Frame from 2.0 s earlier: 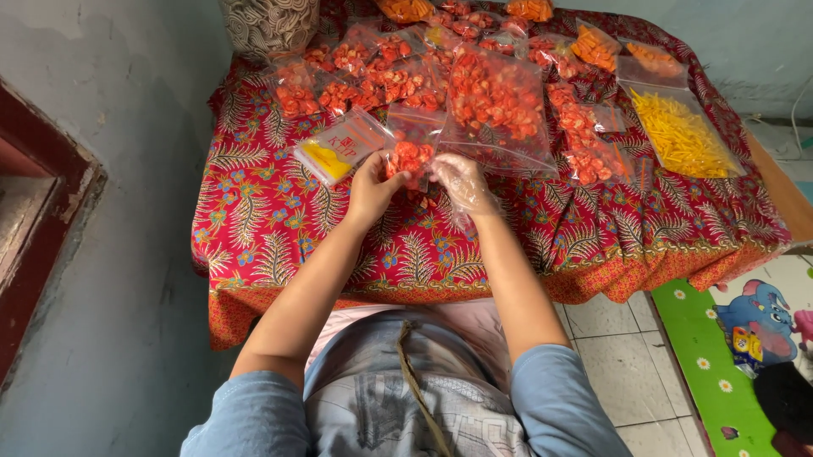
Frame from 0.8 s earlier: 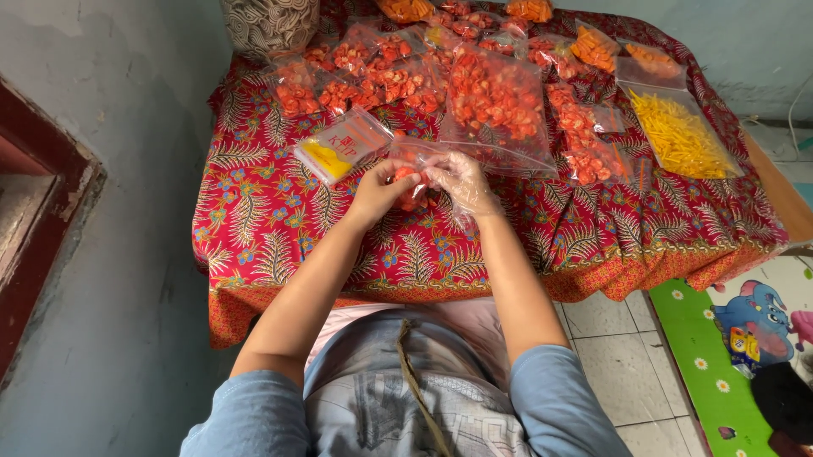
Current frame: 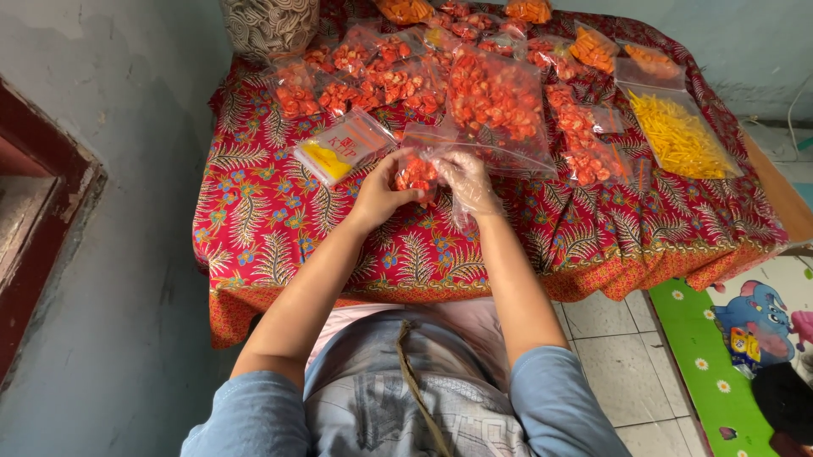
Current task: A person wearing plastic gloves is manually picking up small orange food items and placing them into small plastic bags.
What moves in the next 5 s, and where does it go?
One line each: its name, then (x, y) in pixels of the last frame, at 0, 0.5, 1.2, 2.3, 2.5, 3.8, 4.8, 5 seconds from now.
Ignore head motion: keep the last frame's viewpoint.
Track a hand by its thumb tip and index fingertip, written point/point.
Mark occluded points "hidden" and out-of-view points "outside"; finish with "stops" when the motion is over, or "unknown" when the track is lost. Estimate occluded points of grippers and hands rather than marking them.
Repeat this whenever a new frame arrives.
small clear zip bag of orange snacks: (418, 169) (420, 168) (416, 180) (406, 159) (406, 160) (399, 156) (400, 172) (399, 173)
left hand: (433, 199)/(418, 148) (425, 185)/(416, 157) (431, 194)/(429, 175) (404, 162)/(397, 143) (403, 169)/(397, 141) (404, 168)/(400, 142) (394, 179)/(408, 147) (392, 180)/(409, 140)
right hand: (432, 160)/(431, 159) (433, 165)/(436, 169) (439, 160)/(437, 151) (459, 175)/(464, 157) (463, 173)/(461, 161) (482, 137)/(475, 114) (469, 135)/(464, 125) (481, 149)/(479, 122)

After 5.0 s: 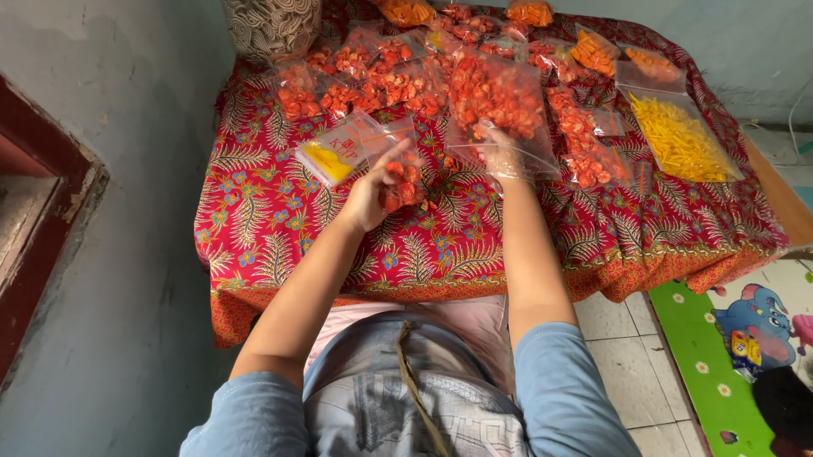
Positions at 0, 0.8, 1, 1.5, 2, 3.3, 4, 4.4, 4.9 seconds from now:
small clear zip bag of orange snacks: (400, 174) (402, 177) (401, 180) (403, 179) (403, 181) (412, 192) (396, 197) (409, 149) (407, 150)
handful of orange snack pieces: hidden hidden hidden hidden (488, 133) (427, 173) hidden hidden hidden
left hand: (393, 181)/(410, 141) (420, 183)/(413, 150) (424, 188)/(412, 156) (438, 203)/(423, 154) (435, 201)/(416, 153) (449, 221)/(438, 181) (393, 161)/(400, 140) (409, 168)/(405, 158) (403, 164)/(398, 150)
right hand: (481, 150)/(480, 123) (466, 149)/(461, 139) (467, 149)/(464, 131) (469, 150)/(466, 146) (477, 140)/(473, 138) (423, 191)/(426, 176) (402, 216)/(406, 187) (415, 173)/(420, 162) (408, 179)/(415, 170)

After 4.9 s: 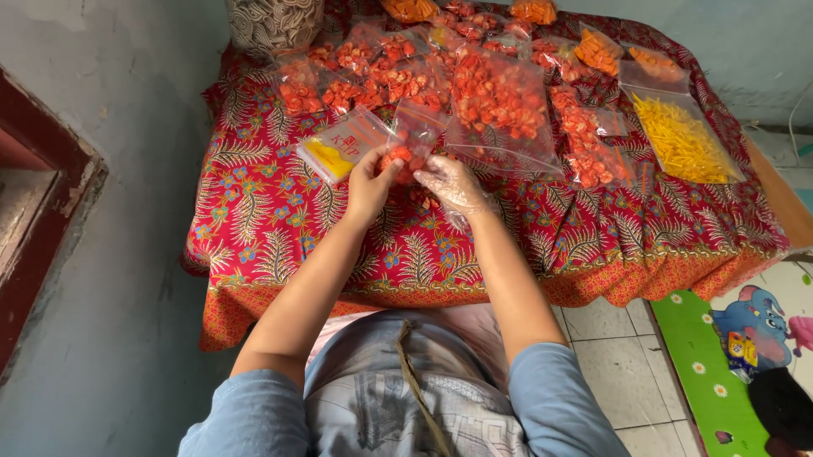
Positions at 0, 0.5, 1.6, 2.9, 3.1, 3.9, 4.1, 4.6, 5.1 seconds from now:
small clear zip bag of orange snacks: (408, 147) (391, 145) (397, 156) (397, 172) (400, 173) (397, 169) (394, 166) (402, 173) (418, 182)
left hand: (403, 161)/(399, 147) (394, 158)/(387, 147) (399, 158)/(400, 146) (393, 168)/(390, 151) (392, 160)/(391, 151) (416, 170)/(399, 149) (414, 165)/(398, 147) (394, 173)/(409, 145) (410, 186)/(429, 156)
right hand: (409, 177)/(415, 167) (476, 162)/(478, 167) (465, 160)/(468, 147) (479, 142)/(495, 118) (475, 137)/(477, 116) (470, 142)/(469, 138) (473, 142)/(468, 138) (469, 144)/(467, 143) (466, 151)/(463, 149)

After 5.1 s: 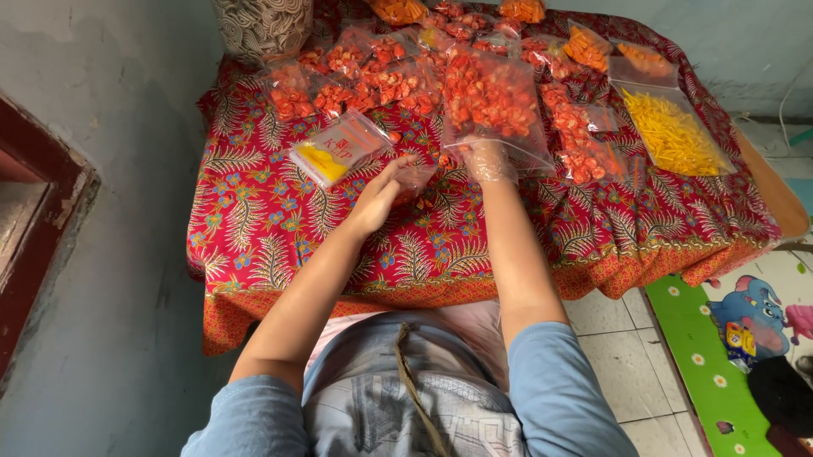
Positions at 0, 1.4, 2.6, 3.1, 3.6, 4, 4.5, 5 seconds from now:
small clear zip bag of orange snacks: (410, 182) (401, 185) (399, 183) (384, 188) (388, 141) (388, 145) (408, 161) (397, 153)
handful of orange snack pieces: (465, 149) (449, 161) (402, 179) hidden hidden hidden hidden hidden
left hand: (402, 186)/(421, 156) (434, 215)/(418, 170) (433, 203)/(414, 166) (367, 162)/(371, 122) (390, 162)/(381, 152) (383, 162)/(381, 146) (393, 170)/(393, 164) (406, 176)/(395, 165)
right hand: (458, 150)/(455, 148) (449, 156)/(442, 148) (415, 169)/(397, 164) (402, 212)/(397, 191) (398, 173)/(401, 160) (394, 173)/(399, 159) (432, 134)/(439, 126) (395, 188)/(400, 169)

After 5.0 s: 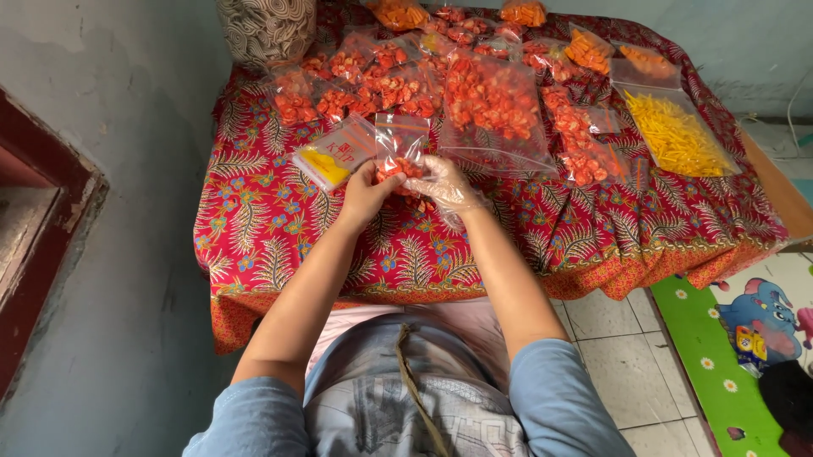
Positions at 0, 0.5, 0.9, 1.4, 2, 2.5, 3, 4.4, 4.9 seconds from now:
small clear zip bag of orange snacks: (400, 155) (396, 155) (398, 161) (397, 164) (397, 167) (403, 173) (403, 177) (407, 165) (406, 166)
right hand: (398, 190)/(403, 171) (403, 183)/(407, 168) (404, 180)/(408, 164) (403, 182)/(405, 164) (402, 178)/(407, 159) (412, 167)/(410, 158) (407, 173)/(413, 161) (443, 145)/(442, 140) (444, 146)/(444, 144)

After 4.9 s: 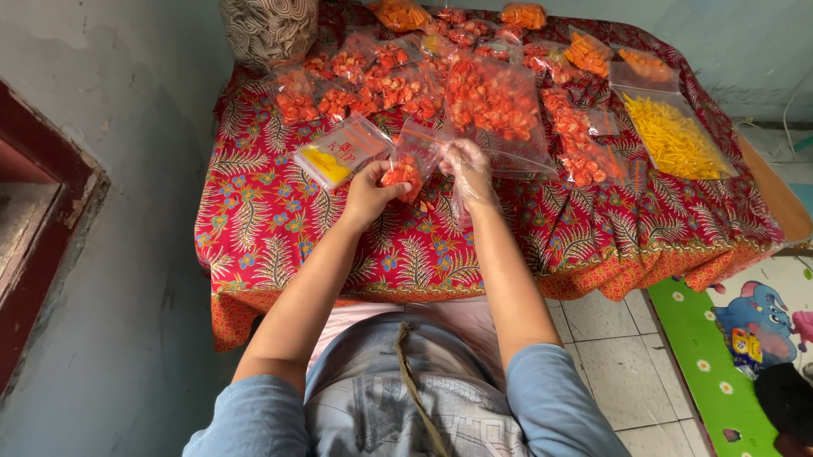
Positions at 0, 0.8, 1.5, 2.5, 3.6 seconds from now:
left hand: (411, 190)/(400, 167) (397, 168)/(390, 152) (383, 157)/(375, 143) (392, 162)/(385, 146) (400, 172)/(395, 152)

